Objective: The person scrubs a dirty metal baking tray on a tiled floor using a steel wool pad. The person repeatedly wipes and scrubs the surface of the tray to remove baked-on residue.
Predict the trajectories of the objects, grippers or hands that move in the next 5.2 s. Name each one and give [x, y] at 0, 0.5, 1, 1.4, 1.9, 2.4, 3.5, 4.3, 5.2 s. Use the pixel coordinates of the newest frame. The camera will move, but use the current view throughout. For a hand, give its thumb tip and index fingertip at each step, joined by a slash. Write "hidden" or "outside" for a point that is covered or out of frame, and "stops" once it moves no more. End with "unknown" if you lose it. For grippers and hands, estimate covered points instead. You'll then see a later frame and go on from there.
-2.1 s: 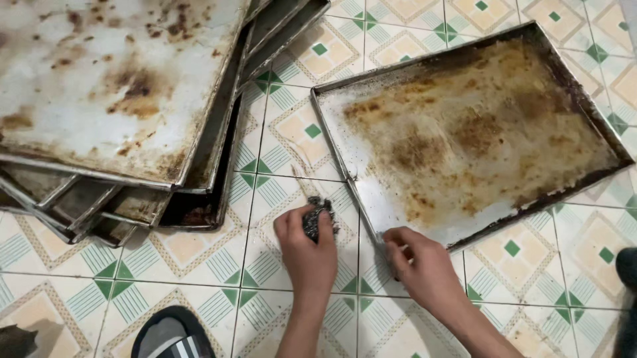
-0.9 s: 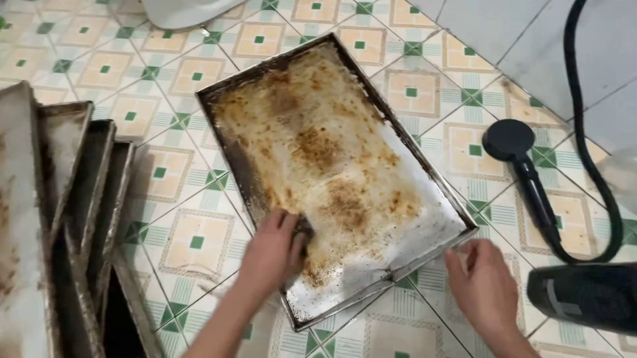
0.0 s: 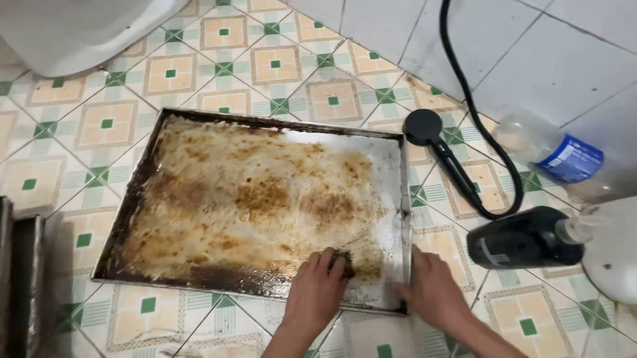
stained metal baking tray: [267, 204] [270, 222] [267, 218] [270, 214] [274, 210] [271, 214] [283, 208] [311, 168] [323, 178]
steel wool pad: [340, 264] [335, 263] [365, 217] [375, 181] hidden hidden [207, 292] [256, 298] [256, 289]
left hand: [345, 281]/[339, 267] [338, 277]/[341, 259] [362, 235]/[369, 218] [369, 189]/[375, 183] [387, 200]/[393, 187] [397, 195]/[399, 186] [221, 281]/[201, 286] [258, 262]/[246, 267] [295, 275]/[298, 271]
right hand: [394, 286]/[417, 246] [392, 332]/[416, 284] [415, 228]/[427, 198] [413, 232]/[425, 203] [413, 232]/[424, 203] [414, 233]/[425, 204] [375, 171]/[402, 177] [455, 194]/[468, 176] [515, 207]/[528, 192]

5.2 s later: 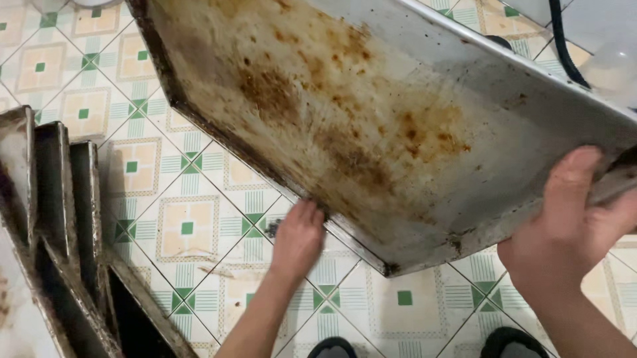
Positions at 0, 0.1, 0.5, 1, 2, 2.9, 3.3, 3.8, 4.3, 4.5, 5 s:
stained metal baking tray: [343, 114] [339, 113] [335, 118] [350, 110] [344, 109] [309, 120] [298, 125] [310, 145] [305, 141] [314, 144] [321, 161]
steel wool pad: [277, 228] [315, 255] [330, 265] [334, 267] [341, 269] [281, 260] [300, 273] [310, 279] [323, 272] [325, 268] [330, 275]
left hand: [316, 218]/[320, 215] [356, 259]/[360, 254] [376, 277]/[378, 269] [301, 209]/[306, 212] [395, 271]/[384, 281] [330, 259]/[331, 247] [342, 269]/[351, 253] [357, 280]/[358, 279] [373, 264]/[376, 258] [370, 279]/[376, 274] [379, 282]/[378, 279]
right hand: [591, 159]/[616, 140] [582, 160]/[626, 152] [596, 141]/[584, 124] [495, 167]/[567, 97] [603, 106]/[582, 104] [465, 97]/[457, 109] [410, 184]/[418, 185] [418, 222]/[432, 238] [421, 203]/[430, 223] [432, 194]/[449, 216] [464, 184]/[474, 199]

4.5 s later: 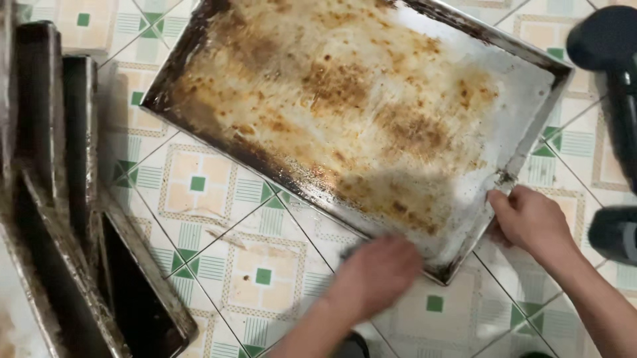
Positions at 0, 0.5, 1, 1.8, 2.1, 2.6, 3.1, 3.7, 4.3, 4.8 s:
stained metal baking tray: [363, 104] [369, 127] [405, 127] [342, 95] [341, 95] [343, 130] [334, 189] [338, 169] [335, 174] [332, 169]
steel wool pad: [351, 252] [359, 262] [319, 205] hidden hidden [288, 196] [349, 186] [336, 125] [360, 61] [417, 114]
left hand: [402, 274]/[410, 270] [416, 282]/[416, 279] [308, 205]/[314, 192] [298, 210]/[306, 201] [349, 208]/[365, 187] [307, 197]/[286, 173] [357, 192]/[350, 167] [335, 145]/[342, 132] [358, 79]/[379, 79] [411, 135]/[431, 121]
right hand: [492, 191]/[504, 220] [537, 187]/[538, 205] [593, 192]/[595, 213] [512, 191]/[545, 173] [467, 208]/[468, 197] [381, 219]/[410, 205] [447, 239]/[454, 210] [442, 215]/[456, 184] [430, 242]/[442, 210] [432, 232]/[444, 202]

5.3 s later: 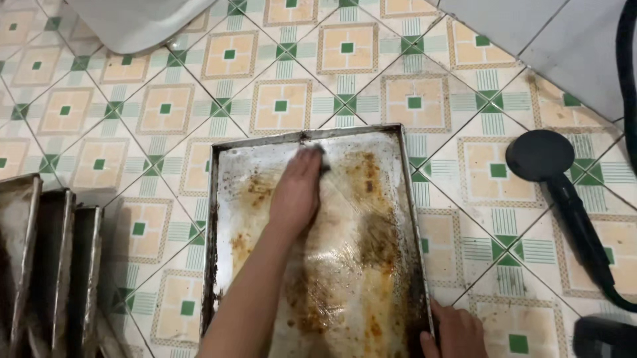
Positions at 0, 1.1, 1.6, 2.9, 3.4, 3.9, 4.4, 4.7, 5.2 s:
stained metal baking tray: [317, 266] [305, 262] [302, 261] [304, 259] [319, 269] [303, 271] [305, 269] [304, 263] [306, 261]
steel wool pad: [318, 159] [375, 151] [388, 212] [387, 179] [397, 209] [397, 279] [396, 255] [402, 261] [391, 217]
left hand: [308, 175]/[322, 152] [368, 174]/[383, 147] [366, 231]/[395, 209] [383, 203]/[402, 186] [393, 243]/[402, 221] [392, 318]/[403, 300] [385, 259]/[400, 264] [396, 283]/[403, 279] [374, 220]/[386, 230]
right hand: [423, 336]/[432, 299] [417, 346]/[423, 307] [410, 341]/[421, 307] [410, 338]/[424, 305] [435, 335]/[445, 303] [423, 338]/[430, 302] [420, 337]/[425, 305] stops

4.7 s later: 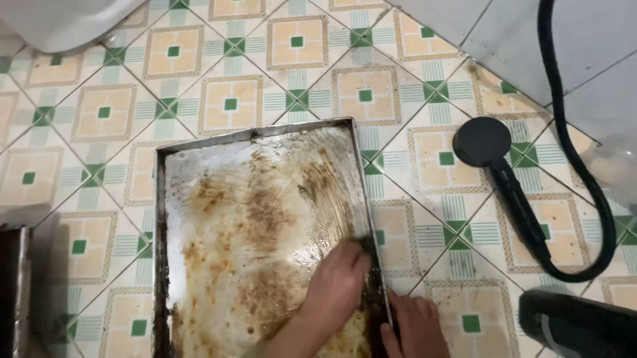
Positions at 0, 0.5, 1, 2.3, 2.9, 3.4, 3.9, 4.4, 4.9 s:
steel wool pad: [362, 249] [350, 206] [350, 179] [357, 273] [348, 219] [366, 287] [308, 134] [336, 171] [328, 150]
left hand: [358, 270]/[364, 265] [334, 210]/[345, 220] [330, 194]/[354, 185] [353, 301]/[364, 297] [328, 240]/[354, 236] [347, 299]/[359, 305] [303, 150]/[312, 141] [332, 167]/[337, 193] [317, 172]/[332, 158]

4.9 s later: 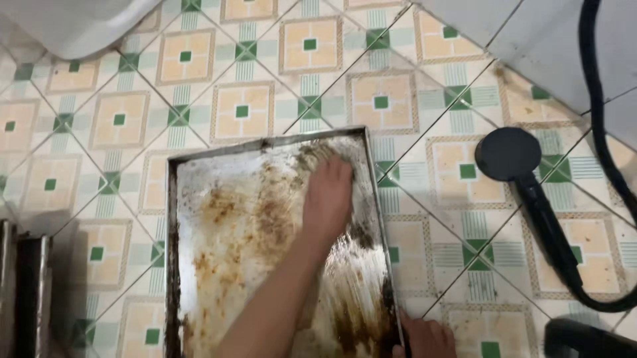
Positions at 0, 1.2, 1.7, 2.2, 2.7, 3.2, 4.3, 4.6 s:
stained metal baking tray: [279, 266] [277, 264] [283, 275] [298, 276] [313, 274] [291, 272] [279, 272] [289, 279]
steel wool pad: [342, 164] [261, 163] [260, 180] [363, 205] [373, 200] [290, 160] [372, 315] [343, 236]
left hand: [330, 187]/[346, 173] [261, 180]/[258, 166] [258, 189]/[268, 186] [365, 228]/[370, 222] [369, 211]/[376, 202] [297, 173]/[303, 169] [371, 352]/[377, 342] [336, 252]/[349, 250]
right hand: [397, 346]/[401, 313] [391, 331]/[398, 303] [394, 329]/[400, 306] [409, 331]/[414, 303] [422, 336]/[428, 298] [404, 335]/[410, 307] [399, 342]/[402, 309] [400, 344]/[403, 310]

